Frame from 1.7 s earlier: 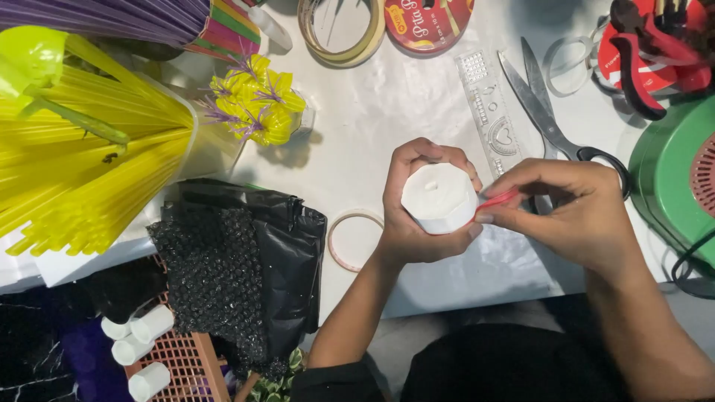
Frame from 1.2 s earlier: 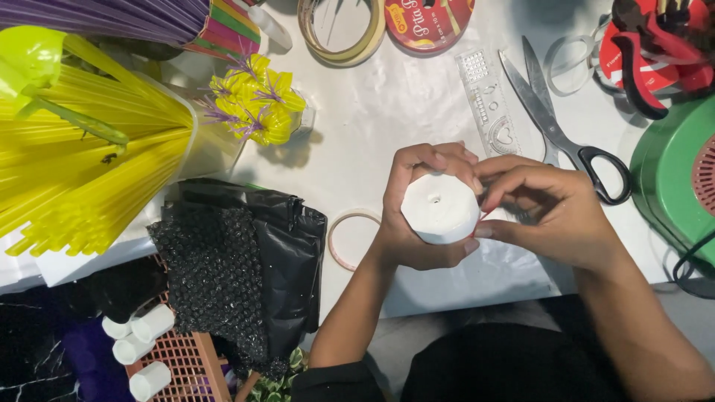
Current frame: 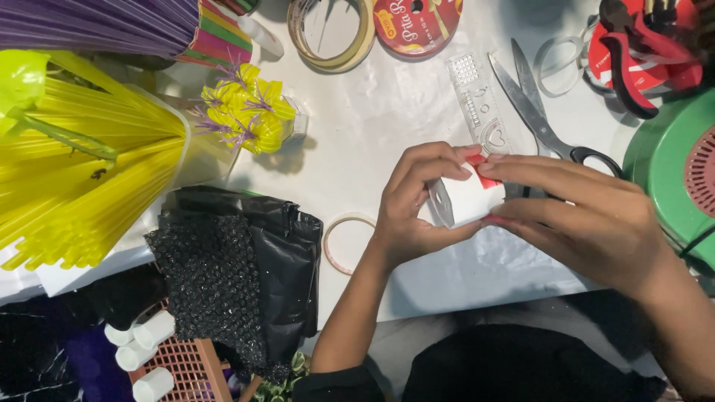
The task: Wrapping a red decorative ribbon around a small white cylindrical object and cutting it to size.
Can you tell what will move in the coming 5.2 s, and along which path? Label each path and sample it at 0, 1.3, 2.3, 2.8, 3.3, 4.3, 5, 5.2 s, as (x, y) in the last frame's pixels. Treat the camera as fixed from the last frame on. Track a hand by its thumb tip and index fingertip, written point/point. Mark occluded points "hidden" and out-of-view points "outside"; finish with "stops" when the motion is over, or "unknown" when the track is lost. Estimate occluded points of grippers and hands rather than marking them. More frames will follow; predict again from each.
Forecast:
short red ribbon strip: (483, 172) (481, 183) (490, 187) (489, 189) (493, 186) (493, 185) (495, 189) (492, 176)
left hand: (492, 221)/(467, 176) (492, 216)/(456, 164) (496, 214)/(477, 153) (495, 209)/(472, 154) (499, 217)/(475, 163) (499, 218)/(475, 164) (505, 217)/(478, 174) (504, 214)/(480, 188)
right hand: (487, 224)/(496, 210) (521, 162)/(496, 138) (495, 172)/(494, 162) (503, 177)/(501, 171) (497, 166)/(495, 156) (494, 164)/(494, 157) (500, 180)/(501, 175) (504, 199)/(513, 188)

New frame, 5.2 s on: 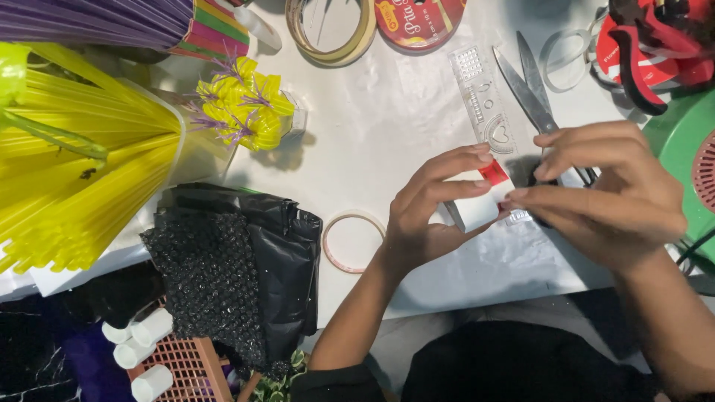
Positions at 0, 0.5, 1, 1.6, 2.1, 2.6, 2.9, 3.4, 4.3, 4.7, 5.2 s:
small white cylinder: (478, 200) (480, 202) (482, 206) (479, 206) (475, 192) (468, 190) (469, 188) (463, 185) (437, 149) stops
short red ribbon strip: (495, 176) (499, 183) (501, 189) (499, 189) (490, 180) (482, 173) (485, 174) (476, 169) (438, 174) hidden hidden
left hand: (506, 215)/(483, 189) (500, 221)/(483, 201) (496, 232)/(486, 209) (489, 222)/(487, 207) (483, 197)/(482, 196) (464, 186)/(482, 193) (461, 184)/(475, 193) (443, 184)/(469, 190) (446, 171)/(415, 122) (441, 176)/(418, 122) (447, 181)/(405, 120)
right hand: (507, 200)/(516, 189) (513, 208)/(512, 197) (511, 214)/(511, 202) (505, 212)/(504, 199) (523, 189)/(517, 178) (487, 182)/(497, 169) (520, 166)/(496, 170) (531, 165)/(495, 176) (436, 173)/(441, 103) (452, 176)/(448, 113) (459, 175)/(446, 115)

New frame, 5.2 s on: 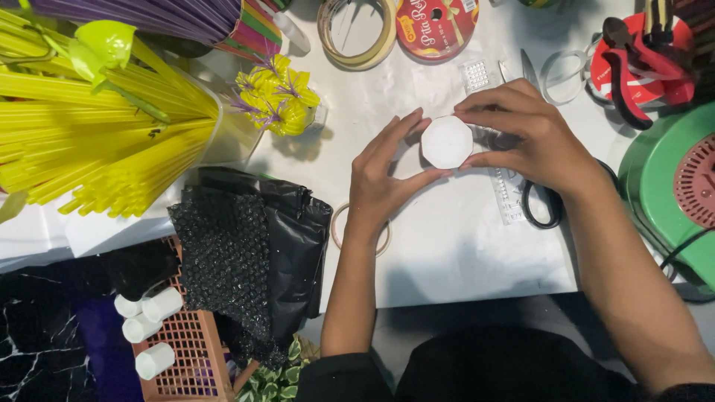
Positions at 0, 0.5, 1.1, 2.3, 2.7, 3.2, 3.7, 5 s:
short red ribbon strip: hidden hidden (451, 141) (440, 164) (431, 164) (418, 164) (405, 174) (405, 174)
left hand: (452, 175)/(417, 115) (443, 171)/(415, 117) (433, 152)/(403, 106) (458, 179)/(420, 114) (449, 166)/(425, 112) (430, 157)/(409, 119) (371, 158)/(347, 130) (405, 146)/(390, 128)
right hand: (464, 171)/(455, 114) (476, 149)/(470, 135) (458, 170)/(467, 99) (457, 164)/(449, 97) (457, 159)/(454, 94) (569, 155)/(544, 128) (449, 252)/(448, 241) (401, 269)/(385, 251)

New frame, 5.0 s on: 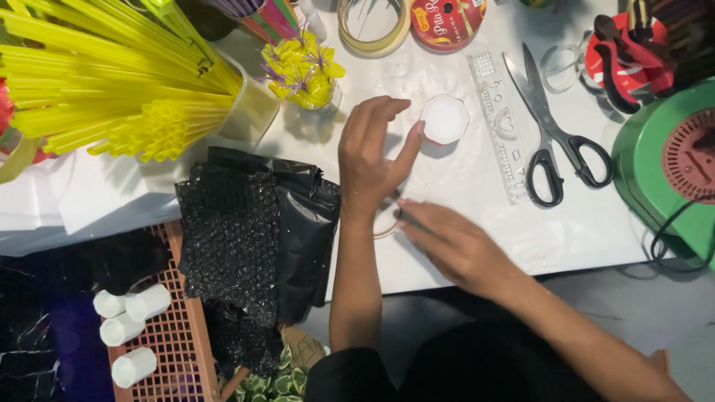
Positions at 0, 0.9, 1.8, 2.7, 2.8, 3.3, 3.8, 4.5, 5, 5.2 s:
red ribbon spool: (447, 15) (473, 15) (504, 191) (516, 183) (510, 173) (500, 168) (498, 186) (492, 206) (496, 206) (491, 202)
left hand: (420, 121)/(407, 102) (415, 113)/(408, 101) (532, 230)/(518, 151) (525, 231)/(519, 138) (520, 212)/(510, 128) (512, 207)/(500, 135) (522, 210)/(496, 164) (511, 251)/(511, 165) (499, 250)/(523, 172) (497, 244)/(516, 168)
right hand: (413, 242)/(398, 225) (460, 42)/(485, 2) (551, 211)/(526, 188) (553, 191)/(529, 149) (567, 184)/(522, 145) (511, 216)/(531, 183) (514, 207)/(532, 185) (521, 183)/(530, 183) (548, 167)/(562, 169) (563, 154)/(579, 156)

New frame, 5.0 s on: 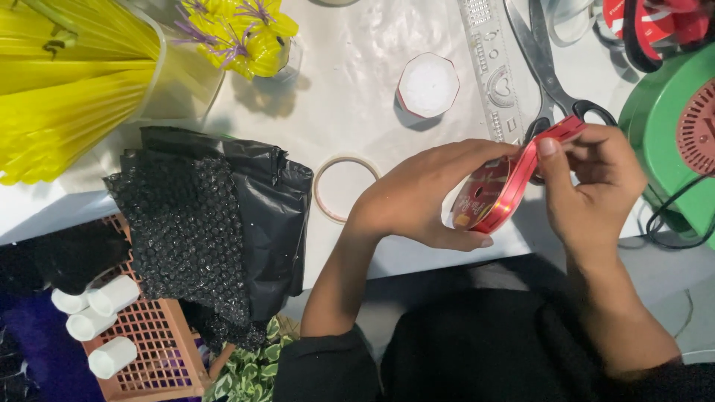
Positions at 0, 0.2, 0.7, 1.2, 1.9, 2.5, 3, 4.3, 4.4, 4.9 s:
red ribbon spool: (488, 195) (482, 190) (467, 192) (435, 217) (383, 159) (375, 117) (369, 116) (461, 232) (465, 237) (429, 199)
left hand: (488, 241)/(521, 152) (487, 235)/(512, 146) (481, 214)/(509, 162) (446, 253)/(458, 178) (410, 176)/(373, 153) (407, 131)/(401, 114) (389, 130)/(387, 96) (470, 260)/(485, 195) (474, 268)/(490, 198) (441, 229)/(455, 158)
right hand: (547, 139)/(563, 141) (566, 125)/(585, 127) (595, 137)/(631, 110) (551, 174)/(566, 127) (521, 229)/(517, 219) (506, 211)/(503, 209) (506, 209)/(504, 209) (671, 112)/(652, 112) (656, 92)/(640, 82) (541, 104)/(541, 83)

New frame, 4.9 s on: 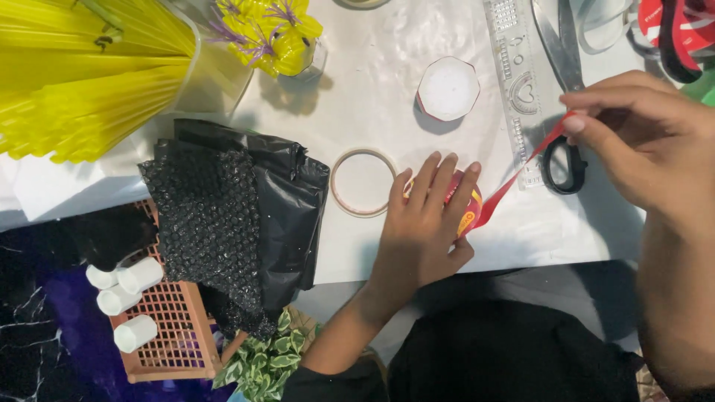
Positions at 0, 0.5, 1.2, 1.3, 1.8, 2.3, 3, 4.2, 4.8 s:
small white cylinder: (448, 89) (448, 89) (504, 153) (507, 153) (507, 163) (499, 158) (480, 102) (470, 111) (467, 112)
short red ribbon strip: hidden hidden (509, 153) (509, 154) (498, 169) (477, 165) (469, 111) (456, 116) (452, 119)
left hand: (457, 235)/(475, 165) (454, 125)/(468, 60) (493, 185)/(523, 122) (517, 185)/(522, 117) (501, 214)/(506, 127) (514, 200)/(496, 120) (490, 133)/(487, 80) (475, 128)/(478, 94) (464, 120)/(475, 94)
right hand: (568, 115)/(570, 93) (542, 117)/(542, 109) (537, 156)/(535, 138) (536, 160)/(535, 142) (534, 216)/(535, 199) (521, 224)/(519, 216) (517, 159)/(505, 148) (502, 162)/(496, 160) (499, 170)/(491, 164)

